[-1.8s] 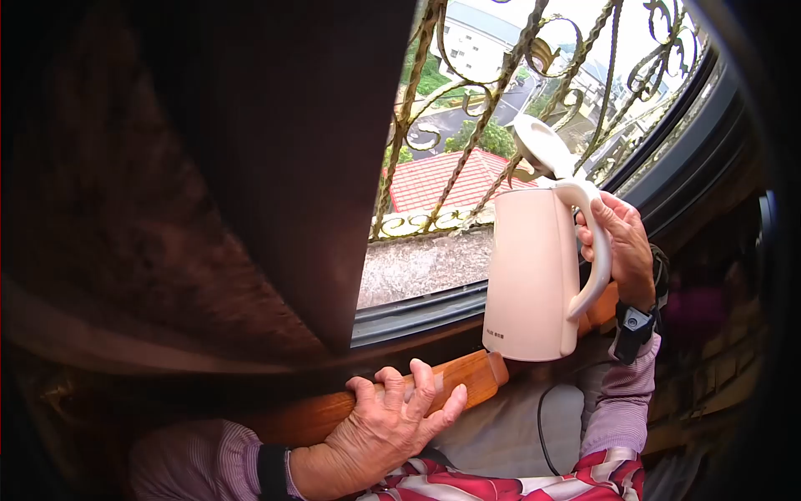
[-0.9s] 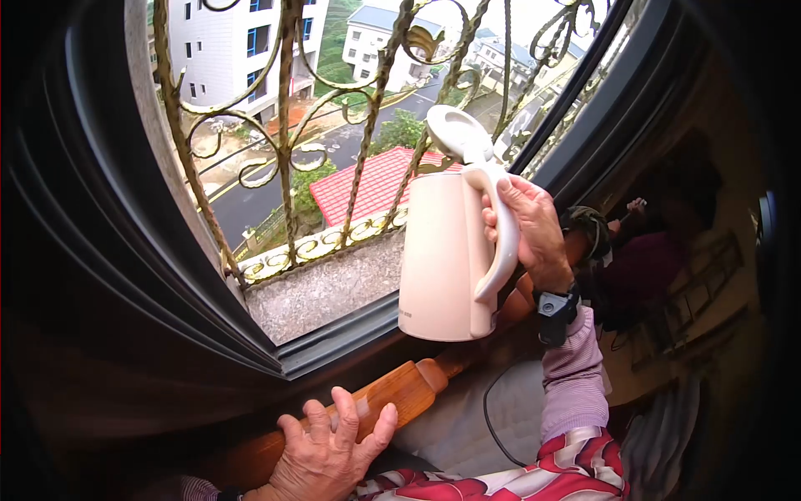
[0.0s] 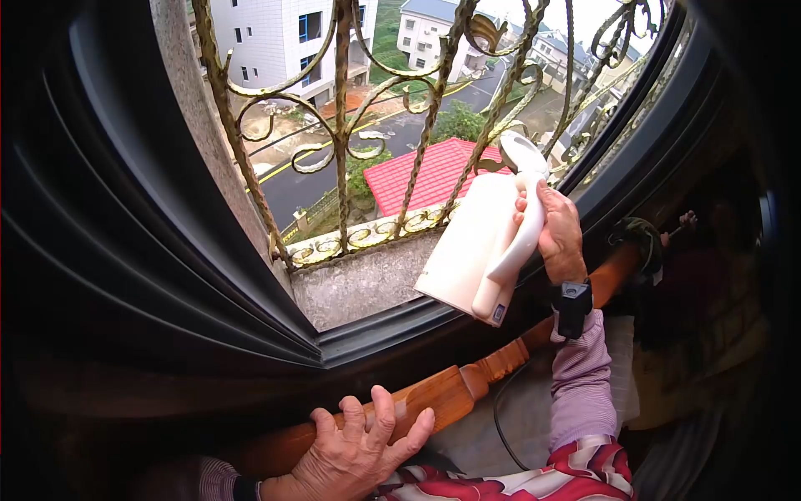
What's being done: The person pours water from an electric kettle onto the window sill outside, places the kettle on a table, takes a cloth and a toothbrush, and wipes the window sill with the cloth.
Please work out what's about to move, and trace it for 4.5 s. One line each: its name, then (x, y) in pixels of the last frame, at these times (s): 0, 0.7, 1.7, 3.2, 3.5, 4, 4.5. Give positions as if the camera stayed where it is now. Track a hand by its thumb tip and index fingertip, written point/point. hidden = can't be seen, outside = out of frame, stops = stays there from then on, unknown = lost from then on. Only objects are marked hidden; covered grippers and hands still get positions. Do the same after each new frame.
pale pink electric kettle with white lid: (479, 247) (477, 254) (587, 243) (502, 255) (492, 252) (485, 241) (495, 225)
left hand: (386, 444)/(425, 413) (388, 433)/(429, 398) (588, 261)/(551, 254) (505, 215)/(496, 190) (504, 212)/(492, 189) (500, 202)/(489, 179) (510, 185)/(499, 166)
right hand: (542, 178)/(528, 182) (551, 189)/(537, 183) (560, 254)/(591, 210) (605, 254)/(604, 238) stops

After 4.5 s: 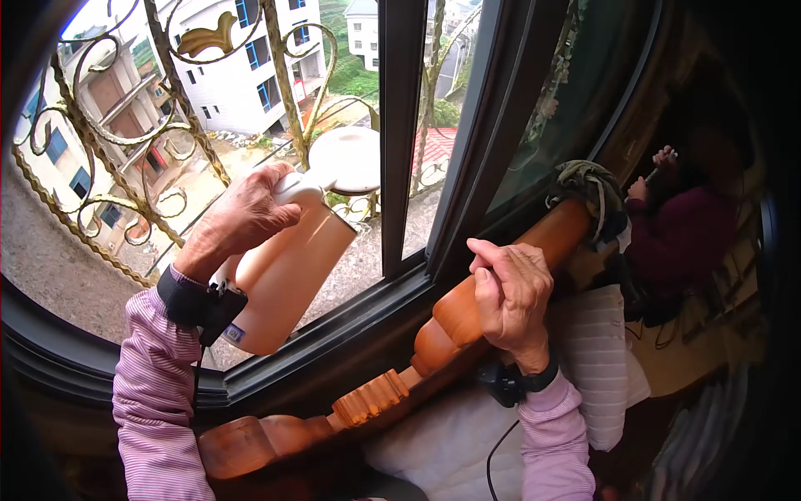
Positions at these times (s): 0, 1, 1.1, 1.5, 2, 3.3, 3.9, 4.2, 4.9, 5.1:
pale pink electric kettle with white lid: (288, 269) (315, 227) (321, 221) (338, 207) (330, 212) (238, 322) (229, 312) (237, 305) stops
left hand: (291, 212)/(291, 183) (351, 153)/(336, 120) (359, 147)/(340, 116) (389, 129)/(363, 107) (386, 128)/(363, 110) (257, 254)/(250, 215) (250, 251)/(245, 213) (254, 253)/(250, 216) (256, 254)/(253, 226) (261, 253)/(259, 220)

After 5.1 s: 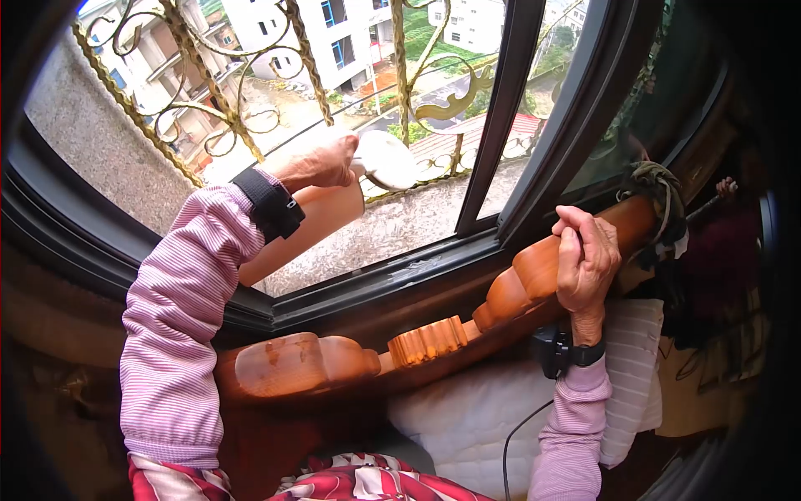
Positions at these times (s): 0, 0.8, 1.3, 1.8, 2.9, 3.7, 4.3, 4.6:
pale pink electric kettle with white lid: (310, 223) (310, 222) (310, 225) (275, 238) (37, 395) (197, 259) hidden hidden
left hand: (350, 180)/(351, 151) (349, 188)/(355, 161) (353, 187)/(353, 163) (272, 155)/(280, 106) unknown
right hand: (572, 232)/(565, 210) (571, 229)/(560, 209) (574, 230)/(565, 212) (577, 232)/(570, 215) (267, 411)/(285, 372) (268, 410)/(299, 377) unknown

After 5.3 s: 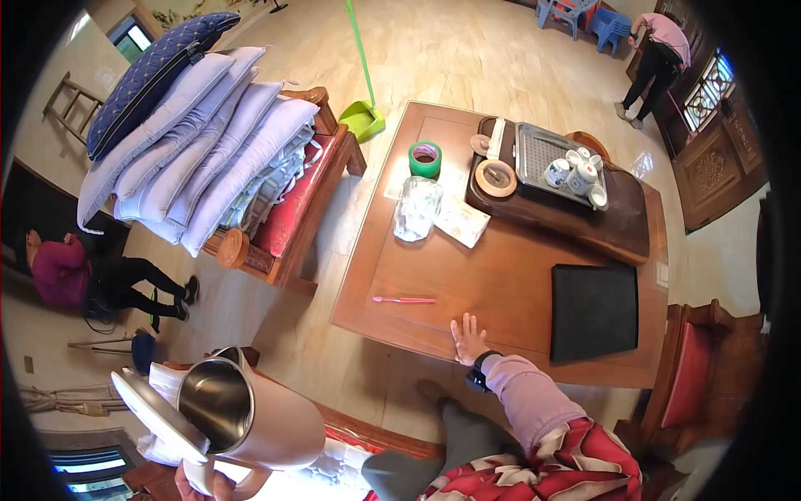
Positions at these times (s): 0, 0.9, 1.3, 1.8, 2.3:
pale pink electric kettle with white lid: (257, 420) (266, 386) (202, 328) (228, 215) (308, 74)
left hand: (213, 476)/(195, 459) (233, 400)/(219, 381) (191, 346)/(184, 331) (210, 235)/(209, 222) (293, 89)/(300, 79)
right hand: (455, 352)/(454, 323) (460, 343)/(456, 321) (415, 348)/(425, 335) (262, 191)/(282, 164) (320, 67)/(341, 60)

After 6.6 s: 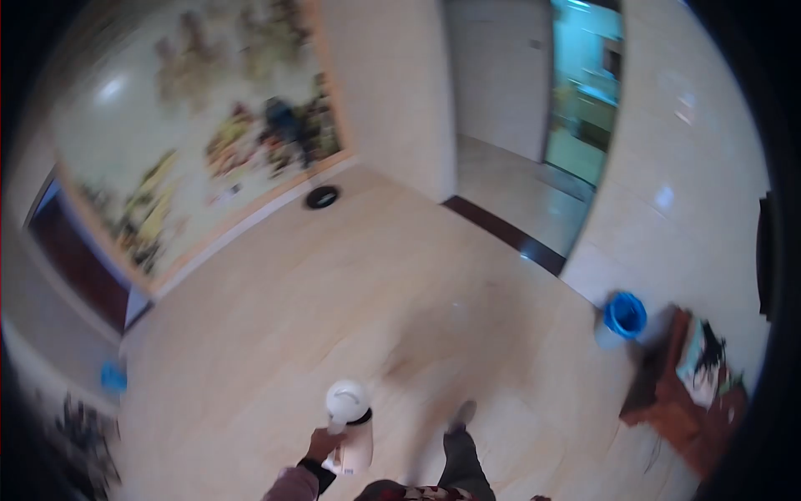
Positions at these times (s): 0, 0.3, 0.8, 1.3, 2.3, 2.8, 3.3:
pale pink electric kettle with white lid: (352, 432) (397, 344) (452, 240) (509, 149) (586, 143) (604, 152) (595, 158)
left hand: (345, 436)/(339, 439) (394, 348)/(387, 351) (447, 247)/(449, 245) (508, 149)/(505, 152) (578, 138)/(578, 139) (597, 145)/(597, 147) (593, 151)/(598, 157)
right hand: outside/(530, 500) (542, 377)/(547, 378) (558, 227)/(561, 229) (576, 206)/(580, 211) (608, 165)/(610, 169) (613, 160)/(615, 163) (557, 146)/(555, 148)

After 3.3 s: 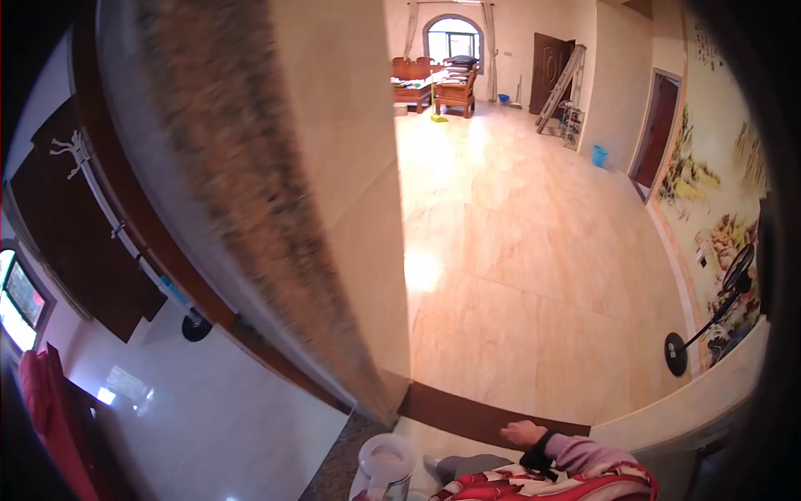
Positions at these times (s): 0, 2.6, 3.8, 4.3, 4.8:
pale pink electric kettle with white lid: (383, 476) hidden (501, 83) hidden hidden

